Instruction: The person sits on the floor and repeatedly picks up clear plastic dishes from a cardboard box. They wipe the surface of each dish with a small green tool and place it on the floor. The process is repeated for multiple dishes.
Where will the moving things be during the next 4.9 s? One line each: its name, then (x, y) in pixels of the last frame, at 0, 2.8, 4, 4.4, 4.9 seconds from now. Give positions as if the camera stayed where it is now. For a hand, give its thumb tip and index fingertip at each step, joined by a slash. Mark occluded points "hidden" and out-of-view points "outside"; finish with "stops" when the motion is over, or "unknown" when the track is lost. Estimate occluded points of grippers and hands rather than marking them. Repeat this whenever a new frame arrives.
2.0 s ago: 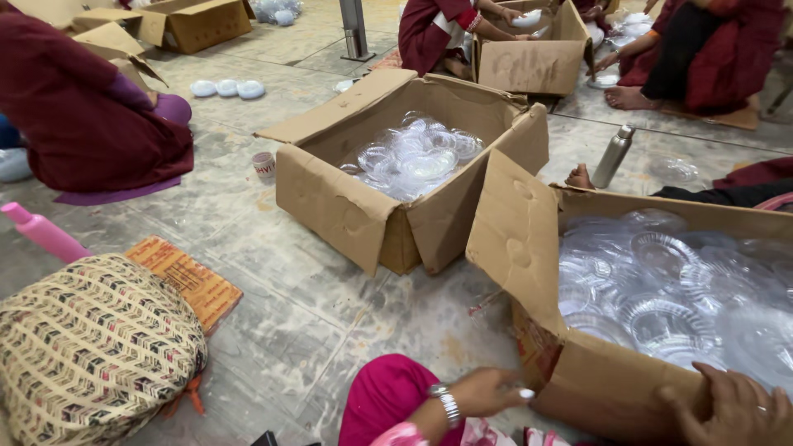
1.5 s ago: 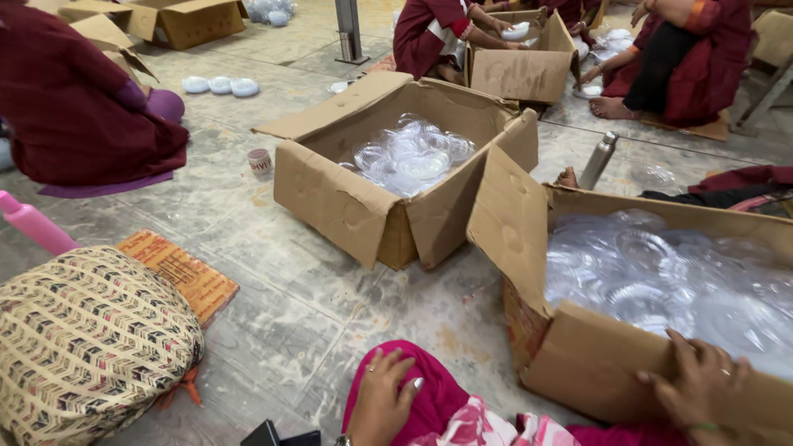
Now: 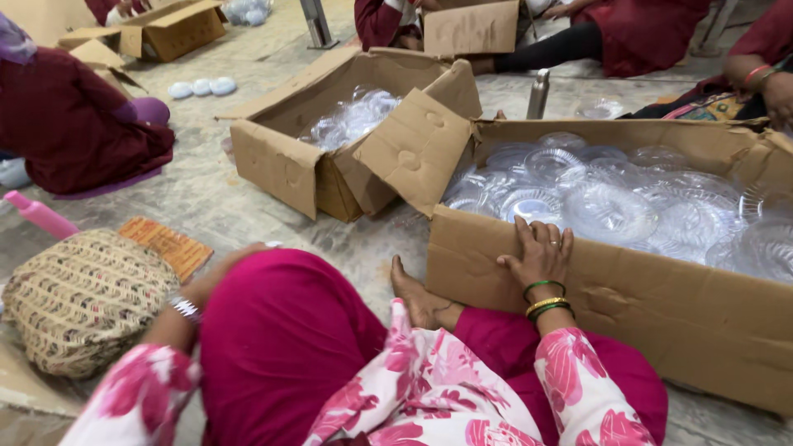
long cardboard box of dishes: (607, 242) (571, 230) (511, 229) (510, 251) (538, 221)
left hand: (265, 272)/(277, 243) (337, 260)/(334, 264) (447, 261)/(442, 241) (399, 268)/(397, 248) (456, 229)/(447, 218)
right hand: (499, 261)/(518, 216) (583, 357)/(586, 362) (570, 286)/(586, 265) (485, 288)/(514, 264) outside

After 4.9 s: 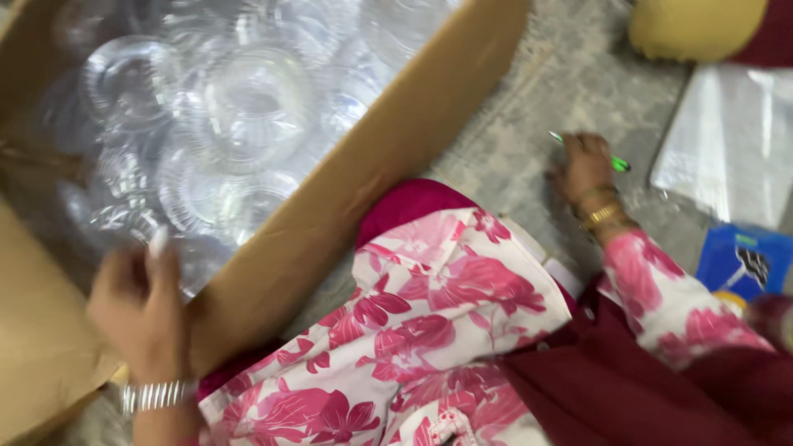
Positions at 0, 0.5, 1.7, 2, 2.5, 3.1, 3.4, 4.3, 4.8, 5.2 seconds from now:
small green cutter: (595, 152) (567, 162) (238, 65) outside (313, 218) (202, 110) (232, 275) (192, 92) (226, 172) (318, 233)
clear plastic dish stack: (248, 109) (249, 105) (252, 333) (286, 309) (272, 324) (258, 335) (256, 337) (255, 335) (247, 351) (266, 333)
clear plastic dish: hidden hidden (261, 88) (314, 19) (322, 254) hidden hidden hidden hidden hidden
clear plastic dish: hidden hidden hidden hidden (217, 130) (234, 107) (211, 284) hidden hidden hidden
clear plastic dish: hidden hidden hidden hidden hidden hidden (198, 156) (238, 105) (204, 151) (302, 271)
left hand: (188, 246)/(162, 249) (305, 144)/(263, 82) (228, 369)/(239, 348) (270, 334)/(273, 315) (279, 354)/(256, 325) (250, 362)/(242, 332) (243, 369)/(245, 333) (271, 357)/(240, 331) (256, 366)/(238, 342) (256, 348)/(250, 321)
right hand: (548, 167)/(555, 136) (568, 171)/(567, 142) (281, 80)/(277, 54) outside (338, 202)/(328, 186) (267, 92)/(258, 96) (309, 207)/(290, 223) (258, 85)/(248, 82) (298, 132)/(261, 116) (341, 202)/(337, 189)

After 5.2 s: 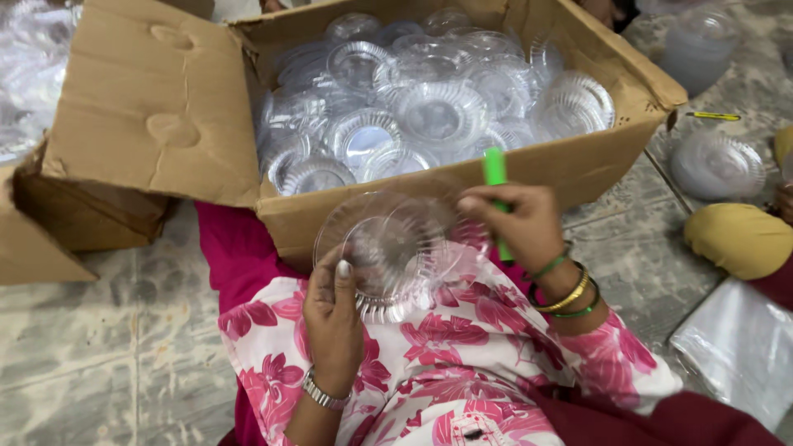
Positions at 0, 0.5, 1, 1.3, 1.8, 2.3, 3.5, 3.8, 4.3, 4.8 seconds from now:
small green cutter: (498, 192) (571, 235) (492, 275) (481, 297) (471, 309) (466, 300) (451, 306) (444, 240) (493, 244) (614, 246)
clear plastic dish stack: (375, 254) (319, 109) stops
clear plastic dish: (428, 229) (491, 241) (436, 329) (440, 363) (430, 367) (423, 354) (340, 265) (389, 285) (399, 230) (563, 230)
left hand: (345, 267)/(347, 249) (397, 187)/(351, 166) (393, 286)/(401, 295) (400, 311)/(406, 321) (394, 308)/(398, 322) (386, 295)/(390, 306) (310, 234)/(316, 243) (342, 243)/(347, 251) (337, 232)/(352, 216) (383, 262)/(369, 225)
right hand: (475, 205)/(472, 198) (546, 237)/(540, 229) (499, 285)/(487, 255) (483, 281)/(473, 310) (473, 296)/(497, 318) (474, 291)/(482, 310) (465, 288)/(457, 302) (457, 229)/(458, 255) (460, 248)/(453, 227) (589, 247)/(597, 240)

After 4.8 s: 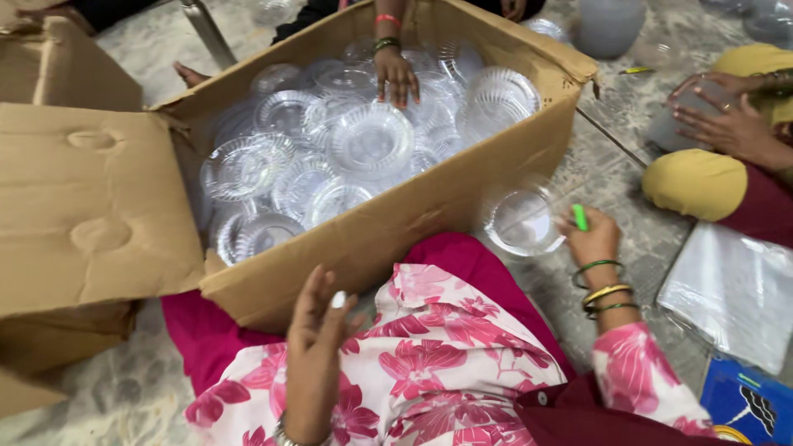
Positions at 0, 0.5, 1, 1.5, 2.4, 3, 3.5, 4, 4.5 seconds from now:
small green cutter: (579, 219) (468, 129) (421, 101) (441, 205) (574, 200) (550, 237) (414, 327) (429, 342) (456, 383)
clear plastic dish: (523, 217) (529, 232) (537, 250) (546, 271) stops
clear plastic dish: hidden hidden (383, 132) (348, 241) (502, 203) (522, 241) (542, 277) stops
clear plastic dish: (370, 140) (370, 140) (380, 136) (347, 242) (315, 297) (395, 371) (406, 412) (412, 434) (365, 422)
left hand: (338, 304)/(319, 269) (333, 311)/(338, 294) (317, 332)/(322, 315) (300, 310)/(311, 281) (263, 339)/(281, 321) (345, 324)/(361, 338) (372, 341)/(385, 371) (381, 350)/(389, 378) (325, 349)/(340, 375)
right hand: (555, 226)/(561, 217) (464, 133)/(467, 129) (415, 112)/(427, 110) (408, 205)/(405, 202) (553, 193)/(555, 191) (533, 236)/(532, 238) (409, 309)/(435, 329) (421, 329)/(449, 339) (449, 359)/(466, 368)

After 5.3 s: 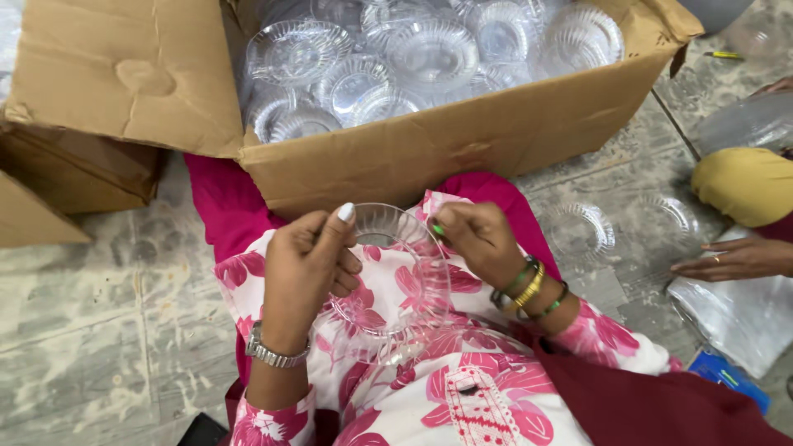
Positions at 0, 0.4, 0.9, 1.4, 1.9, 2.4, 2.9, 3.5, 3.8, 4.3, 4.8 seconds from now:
small green cutter: (439, 229) (438, 244) (435, 237) (431, 230) (427, 222) (436, 223) (439, 227) (466, 227) (577, 257) (706, 291) (477, 34)
clear plastic dish: (378, 280) (383, 285) (371, 226) (389, 224) (382, 268) (394, 275) (395, 279) (384, 260) (484, 286) (640, 326) (640, 326)
left hand: (342, 209)/(350, 242) (356, 224)/(364, 245) (362, 184)/(371, 199) (375, 182)/(384, 202) (349, 205)/(357, 232) (355, 210)/(364, 236) (357, 212)/(366, 239) (322, 254)/(313, 216) (266, 238)/(264, 212) (287, 235)/(285, 213) (291, 225)/(278, 208)
right hand: (441, 224)/(439, 246) (451, 235)/(465, 250) (390, 162)/(398, 176) (426, 160)/(427, 173) (432, 208)/(438, 234) (443, 201)/(436, 237) (440, 206)/(436, 244) (453, 234)/(455, 216) unknown

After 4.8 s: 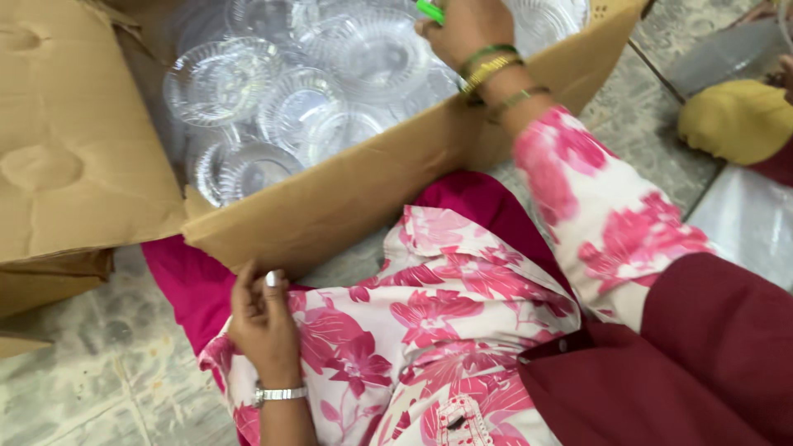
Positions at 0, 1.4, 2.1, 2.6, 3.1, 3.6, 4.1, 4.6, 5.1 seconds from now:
small green cutter: (430, 11) (483, 150) (477, 228) (475, 226) (468, 228) (437, 251) (442, 255) (438, 244) (519, 189)
clear plastic dish: (375, 52) (391, 185) (376, 255) (367, 254) (370, 284) (352, 278) (339, 253) (344, 240) (399, 214)
left hand: (274, 274)/(255, 258) (321, 254)/(315, 224) (267, 285)/(301, 236) (279, 285)/(314, 245) (318, 297)/(342, 272) (293, 281)/(325, 285) (285, 270)/(318, 257) (289, 265)/(316, 253) (328, 278)/(326, 250)
right hand: (426, 33)/(445, 22) (448, 142)/(442, 125) (433, 227)/(429, 207) (432, 224)/(426, 204) (425, 234)/(414, 217) (447, 238)/(444, 259) (447, 255)/(434, 268) (444, 240)/(430, 250) (486, 195)/(483, 187)

